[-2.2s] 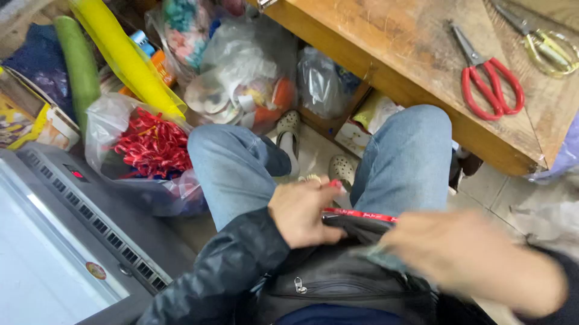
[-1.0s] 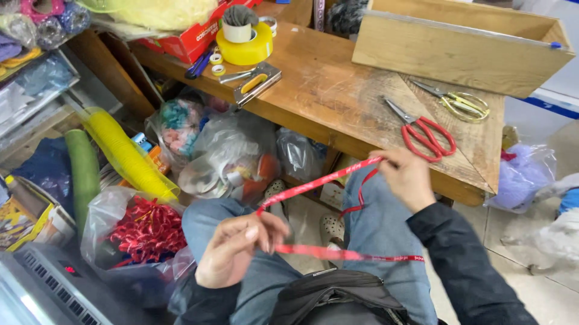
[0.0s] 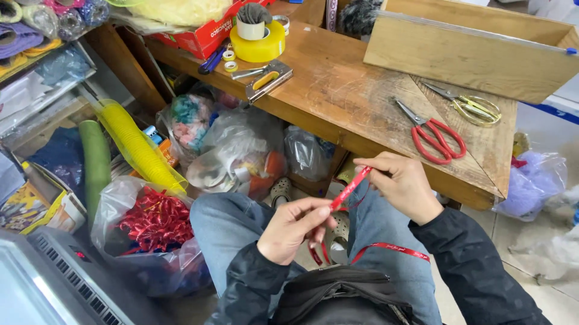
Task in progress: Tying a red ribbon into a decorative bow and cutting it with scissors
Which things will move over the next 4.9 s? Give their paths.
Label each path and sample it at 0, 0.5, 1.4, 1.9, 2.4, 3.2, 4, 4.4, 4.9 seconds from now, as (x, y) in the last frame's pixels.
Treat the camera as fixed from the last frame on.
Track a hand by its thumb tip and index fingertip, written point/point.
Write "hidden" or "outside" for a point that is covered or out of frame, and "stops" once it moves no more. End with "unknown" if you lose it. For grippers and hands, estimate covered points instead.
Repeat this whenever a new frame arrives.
red printed ribbon: (349, 190) (353, 190) (304, 204) (305, 204) (306, 201) (335, 215) (334, 219) (337, 221) (354, 213)
left hand: (327, 210)/(337, 207) (329, 210)/(330, 201) (308, 207)/(311, 204) (306, 208)/(311, 205) (307, 207)/(307, 200) (331, 224)/(328, 214) (328, 223)/(321, 213) (333, 226)/(323, 213) (329, 230)/(325, 210)
right hand: (365, 170)/(354, 165) (352, 183)/(344, 167) unknown

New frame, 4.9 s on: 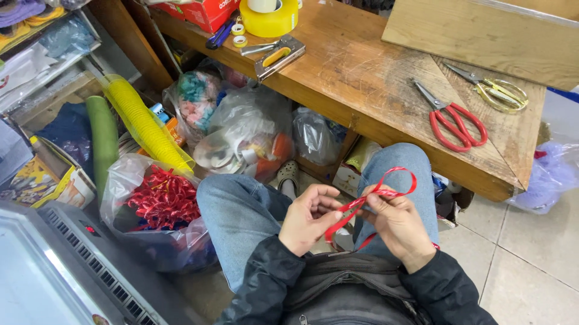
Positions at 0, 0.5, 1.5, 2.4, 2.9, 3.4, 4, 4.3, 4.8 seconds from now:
red printed ribbon: (369, 198) (393, 205) (351, 201) (353, 204) (398, 184) (407, 188) (465, 144) (399, 179) (356, 195)
left hand: (342, 214)/(338, 194) (324, 213)/(328, 209) (346, 215)/(348, 190) (345, 213)/(342, 184) (299, 194)/(285, 173) (382, 180)/(390, 157) (320, 215)/(324, 188) (301, 180)/(304, 165) (325, 199)/(332, 196)
right hand: (367, 195)/(364, 195) (387, 204)/(387, 205) (346, 208)/(342, 206) (342, 208)/(344, 197) (423, 170)/(409, 166) (454, 162)/(429, 158) (475, 136)/(471, 122) (397, 177)/(393, 171) (353, 196)/(352, 191)

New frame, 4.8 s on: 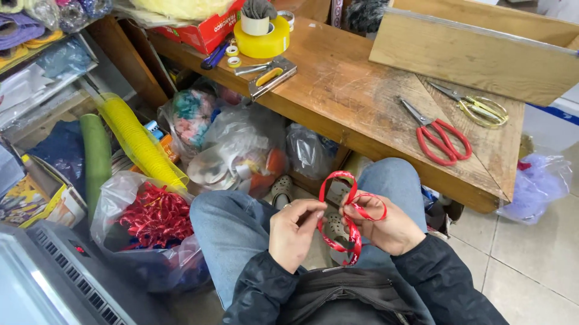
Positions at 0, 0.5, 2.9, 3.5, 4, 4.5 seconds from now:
red printed ribbon: (348, 209) (347, 211) (323, 136) (463, 168) (573, 192) (514, 191)
left hand: (319, 214)/(325, 211) (335, 225)/(335, 200) (202, 153)/(209, 142) unknown

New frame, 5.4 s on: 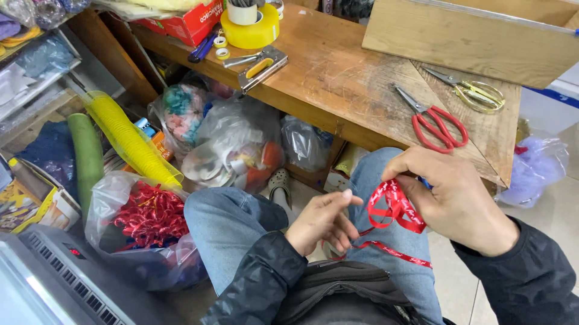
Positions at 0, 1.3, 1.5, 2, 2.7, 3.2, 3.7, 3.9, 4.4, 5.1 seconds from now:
red printed ribbon: (393, 203) (357, 217) (355, 219) (355, 219) (352, 222) (408, 163) (406, 180) (419, 161) (379, 197) (371, 206)
left hand: (352, 194)/(364, 207) (346, 225)/(344, 198) (346, 229)/(345, 201) (343, 226)/(344, 200) (340, 216)/(339, 192) (253, 204)/(250, 197) (370, 211)/(366, 187) (344, 208)/(341, 194) (304, 186)/(307, 181) (301, 191)/(306, 188)
right hand: (400, 175)/(387, 181) (348, 215)/(345, 211) (344, 216)/(341, 213) (343, 215)/(341, 211) (344, 222)/(341, 209) (442, 156)/(419, 148) (441, 152)/(414, 158) (456, 149)/(428, 141) (377, 190)/(374, 181) (358, 200)/(356, 194)

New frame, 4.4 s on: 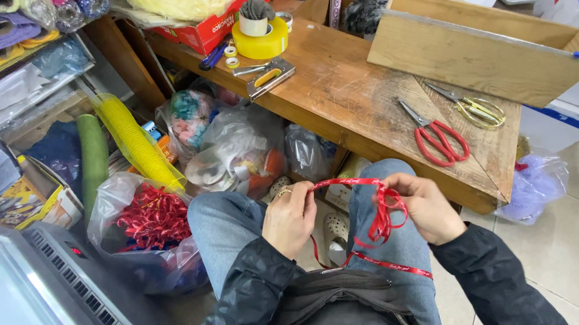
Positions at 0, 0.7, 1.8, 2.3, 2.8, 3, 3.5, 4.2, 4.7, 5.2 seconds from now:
red printed ribbon: (382, 206) (374, 214) (358, 221) (356, 222) (358, 222) (355, 223) (375, 201) (461, 202) (409, 202) (392, 250)
left hand: (309, 192)/(312, 188) (306, 197)/(311, 194) (341, 228)/(341, 201) (343, 229)/(341, 198) (346, 230)/(345, 200) (341, 230)/(343, 200) (313, 218)/(321, 212) (290, 214)/(290, 200) (349, 219)/(346, 230) (349, 238)/(340, 230)
right hand: (380, 199)/(377, 190) (361, 208)/(359, 202) (349, 211)/(344, 209) (347, 213)/(345, 213) (348, 215)/(342, 210) (346, 216)/(344, 206) (369, 199)/(368, 189) (473, 188)/(484, 175) (416, 188)/(422, 180) (391, 224)/(381, 226)

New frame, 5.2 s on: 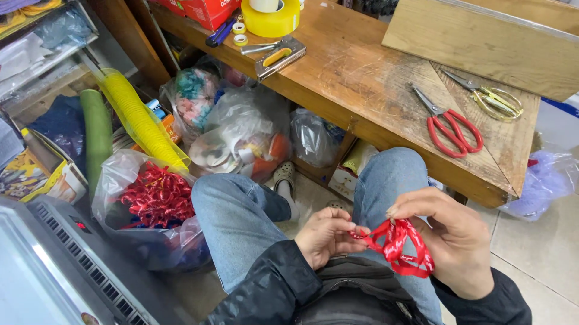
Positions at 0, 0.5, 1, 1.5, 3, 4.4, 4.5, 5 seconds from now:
red printed ribbon: (400, 242) (408, 245) (396, 238) (382, 218) (420, 188) (394, 202) (390, 205) (392, 211)
left hand: (355, 228)/(346, 219) (346, 213)/(343, 217) (339, 207)/(339, 207) (344, 208)/(348, 202) (257, 178)/(249, 164) (341, 191)/(343, 185) (342, 195)/(338, 189) (338, 200)/(346, 189)
right hand: (402, 216)/(393, 217) (416, 212)/(399, 220) (395, 214)/(389, 214) (365, 207)/(364, 200) (449, 189)/(431, 169) (375, 200)/(374, 194) (369, 201)/(365, 196) (370, 206)/(368, 198)

